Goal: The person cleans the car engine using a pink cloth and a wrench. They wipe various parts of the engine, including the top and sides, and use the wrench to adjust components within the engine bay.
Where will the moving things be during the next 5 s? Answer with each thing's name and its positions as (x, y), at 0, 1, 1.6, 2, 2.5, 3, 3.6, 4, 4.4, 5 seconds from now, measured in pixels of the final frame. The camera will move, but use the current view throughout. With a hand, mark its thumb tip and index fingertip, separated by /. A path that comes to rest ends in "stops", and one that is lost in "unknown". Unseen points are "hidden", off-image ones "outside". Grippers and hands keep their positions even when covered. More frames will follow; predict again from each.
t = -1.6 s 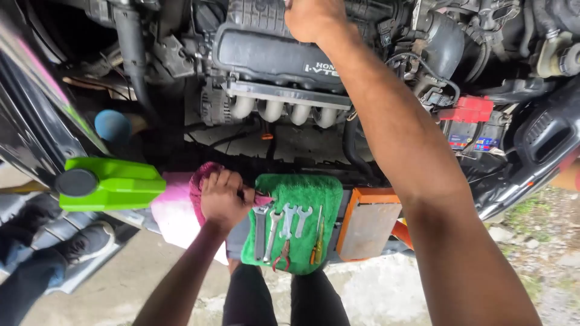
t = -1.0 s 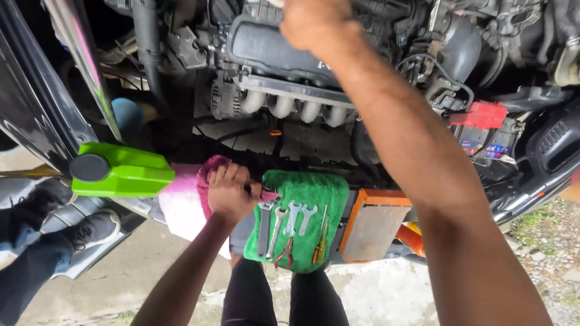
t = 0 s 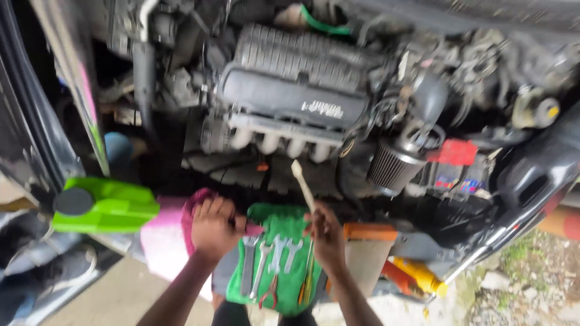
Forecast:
white toothbrush: (306, 193) (295, 77) (236, 84) (243, 85) (226, 78) (249, 64) (237, 75) (263, 74) (264, 59) (237, 72)
right hand: (315, 216)/(314, 206) (288, 102)/(282, 97) (234, 101)/(225, 105) (235, 111)/(228, 107) (228, 97)/(215, 107) (259, 83)/(249, 77) (235, 104)/(235, 113) (264, 99)/(259, 98) (266, 88)/(257, 89) (229, 100)/(219, 110)

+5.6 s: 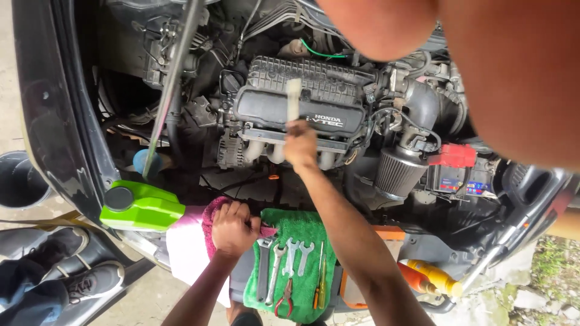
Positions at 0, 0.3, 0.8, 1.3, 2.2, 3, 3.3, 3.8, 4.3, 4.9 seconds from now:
white toothbrush: (294, 109) (314, 118) (347, 123) (355, 120) (345, 130) (335, 158) (361, 145) (342, 118) (337, 100) (344, 93)
right hand: (302, 123)/(293, 124) (319, 135)/(310, 135) (338, 145)/(329, 142) (358, 133)/(359, 125) (346, 150)/(342, 146) (348, 175)/(347, 172) (360, 164)/(358, 159) (334, 139)/(335, 131) (337, 121)/(336, 114) (338, 112)/(331, 112)

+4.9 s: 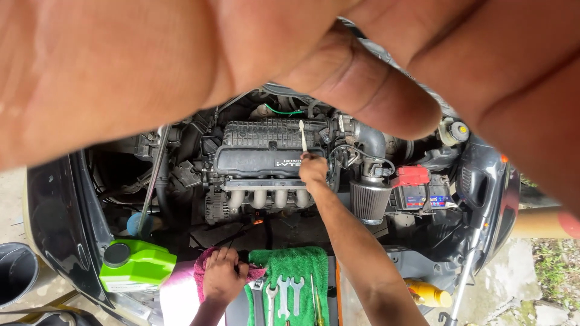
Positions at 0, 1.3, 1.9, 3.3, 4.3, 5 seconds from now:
white toothbrush: (304, 141) (294, 144) (296, 140) (282, 149) (309, 146) (272, 139)
right hand: (302, 157)/(297, 158) (299, 158)/(293, 161) (292, 158)/(288, 156) (291, 167)/(284, 167) (306, 159)/(297, 165) (276, 151)/(269, 157)

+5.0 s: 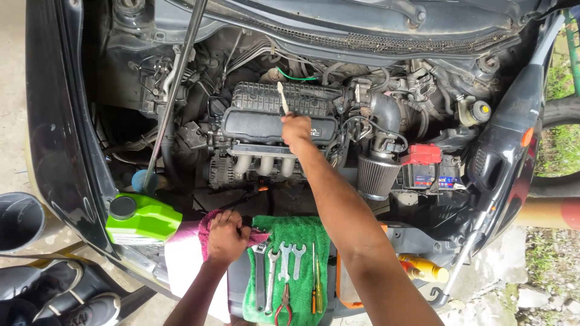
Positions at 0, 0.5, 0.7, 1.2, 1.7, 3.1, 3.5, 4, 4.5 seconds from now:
white toothbrush: (284, 102) (246, 104) (255, 106) (266, 114) (306, 129) (329, 102) (334, 95) (345, 100) (378, 96)
right hand: (287, 116)/(279, 121) (262, 118)/(257, 121) (267, 116)/(264, 127) (281, 134)/(273, 139) (313, 150)/(304, 157) (332, 126)/(330, 128) (339, 119)/(340, 121) (355, 116)/(351, 114) (386, 105)/(381, 93)

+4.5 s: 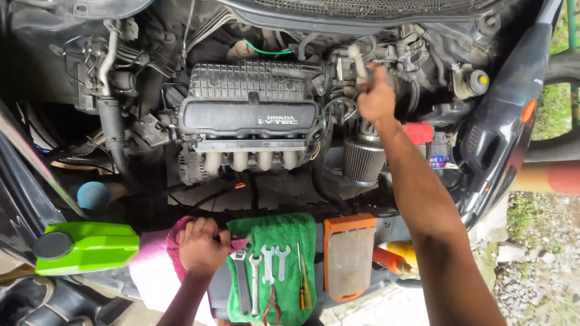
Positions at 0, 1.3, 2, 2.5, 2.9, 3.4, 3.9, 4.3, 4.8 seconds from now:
white toothbrush: (361, 68) (365, 85) (375, 82) (390, 93) (393, 105) (298, 115) (205, 129) (244, 148) (260, 139)
right hand: (370, 79)/(364, 63) (368, 106)/(367, 90) (385, 107)/(380, 94) (390, 116)/(389, 104) (399, 124)/(396, 119) (309, 133)/(303, 126) (240, 129)/(236, 125) (273, 149)/(268, 145) (289, 143)/(282, 138)

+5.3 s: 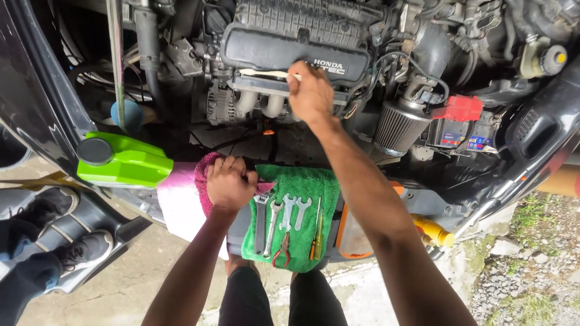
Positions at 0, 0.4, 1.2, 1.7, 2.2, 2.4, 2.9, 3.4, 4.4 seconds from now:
white toothbrush: (272, 73) (312, 89) (327, 191) (310, 200) (290, 249) stops
stained dark pink cloth: (206, 174) (206, 173) (206, 172) (217, 175) (210, 182) (209, 185) (268, 181) (250, 194) (266, 200)
left hand: (245, 176)/(241, 179) (245, 175)/(242, 178) (243, 176)/(238, 178) (231, 191)/(224, 192) (201, 215)/(195, 216) (190, 220)/(184, 221) (200, 215)/(199, 215) (215, 203)/(239, 198) (253, 218)/(240, 203)
right hand: (294, 80)/(294, 80) (330, 99)/(329, 93) (326, 209)/(328, 200) (305, 220)/(315, 206) (219, 210)/(206, 181) (220, 190)/(208, 180) (294, 167)/(270, 162) (292, 211)/(292, 183) (291, 198)/(283, 175)

